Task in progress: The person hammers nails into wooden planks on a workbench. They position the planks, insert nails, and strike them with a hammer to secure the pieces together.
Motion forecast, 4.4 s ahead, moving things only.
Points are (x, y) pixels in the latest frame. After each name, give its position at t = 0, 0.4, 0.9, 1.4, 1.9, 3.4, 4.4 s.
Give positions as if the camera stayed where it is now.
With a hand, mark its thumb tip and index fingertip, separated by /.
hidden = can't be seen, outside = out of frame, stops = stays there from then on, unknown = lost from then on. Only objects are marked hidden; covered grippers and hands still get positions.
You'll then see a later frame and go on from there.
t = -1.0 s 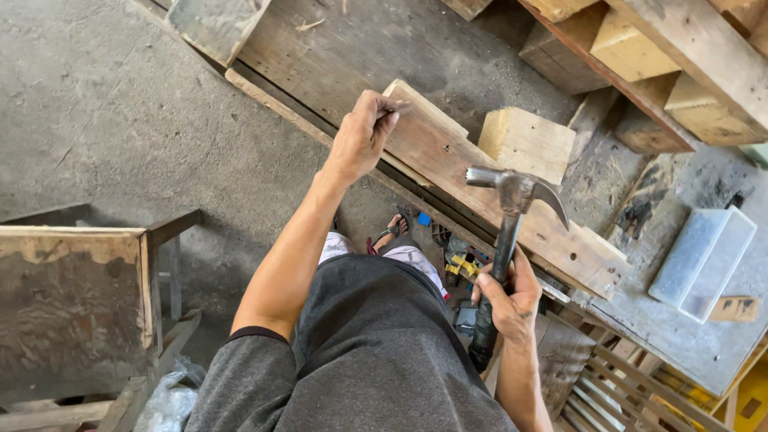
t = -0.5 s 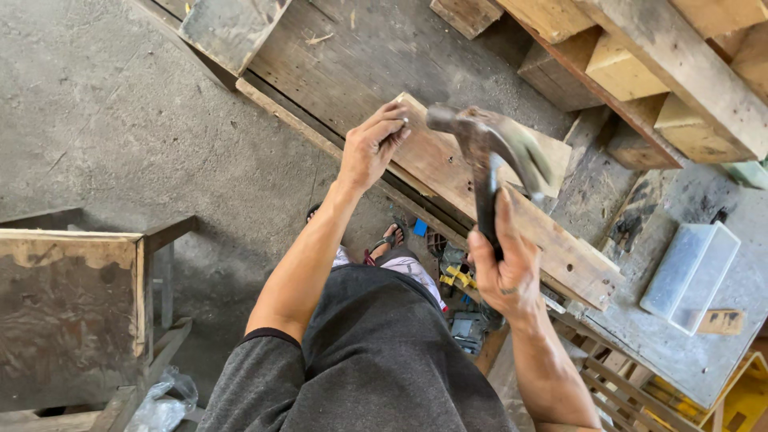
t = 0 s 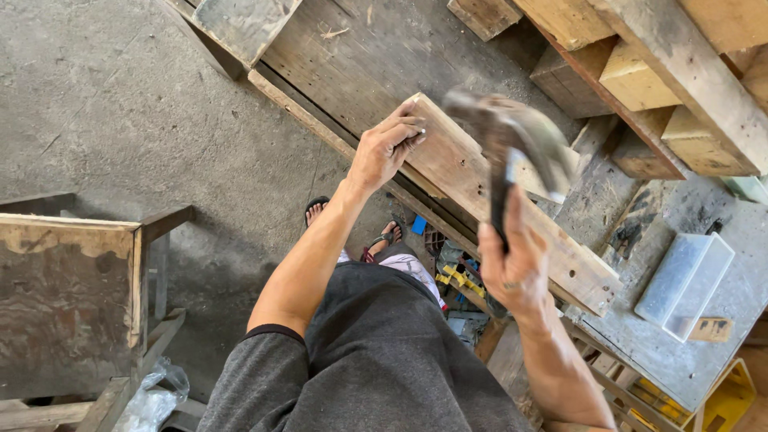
claw hammer with black grip: (499, 186) (517, 197) (519, 198) (513, 186) (534, 186) (509, 177) (621, 349)
long wooden plank with end blocks: (502, 204) (502, 204) (495, 200) (497, 198) (500, 198) (511, 189) (506, 188)
left hand: (420, 138)/(416, 135) (430, 162)/(395, 109) (431, 164)/(391, 131) (431, 158)/(391, 125) (432, 154)/(391, 122) (435, 147)/(393, 114) (443, 81)/(446, 80)
right hand: (480, 223)/(507, 185) (499, 234)/(531, 193) (507, 238)/(529, 199) (498, 229)/(526, 189) (509, 223)/(531, 190) (485, 204)/(519, 169) (534, 290)/(535, 262)

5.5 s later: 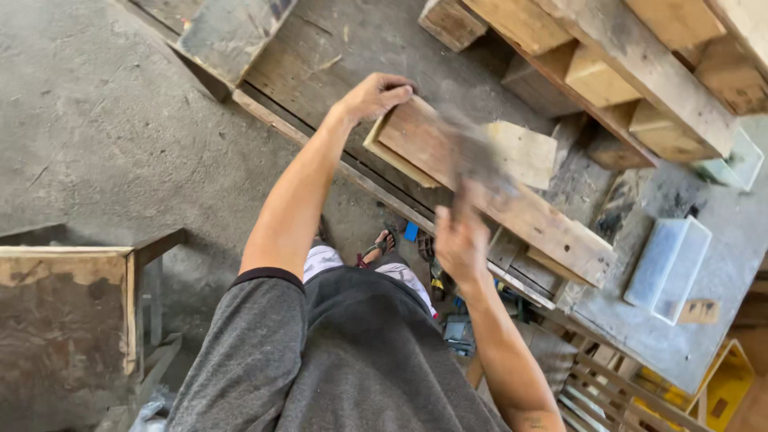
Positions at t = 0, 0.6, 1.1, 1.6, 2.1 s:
claw hammer with black grip: (466, 192) (531, 322) (599, 280) (602, 286) (602, 286)
long wooden plank with end blocks: (494, 194) (488, 195) (458, 188) (446, 211) (439, 209)
loose pale wooden block: (523, 154) (523, 154) (523, 154) (523, 154) (497, 161)
left hand: (417, 90)/(421, 86) (435, 156)/(442, 113) (455, 226)/(499, 184) (451, 254)/(491, 209) (447, 183)/(495, 114)
right hand: (449, 208)/(482, 174) (514, 324)/(526, 314) (581, 284)/(599, 280) (547, 276)/(557, 263) (552, 275)/(565, 262)

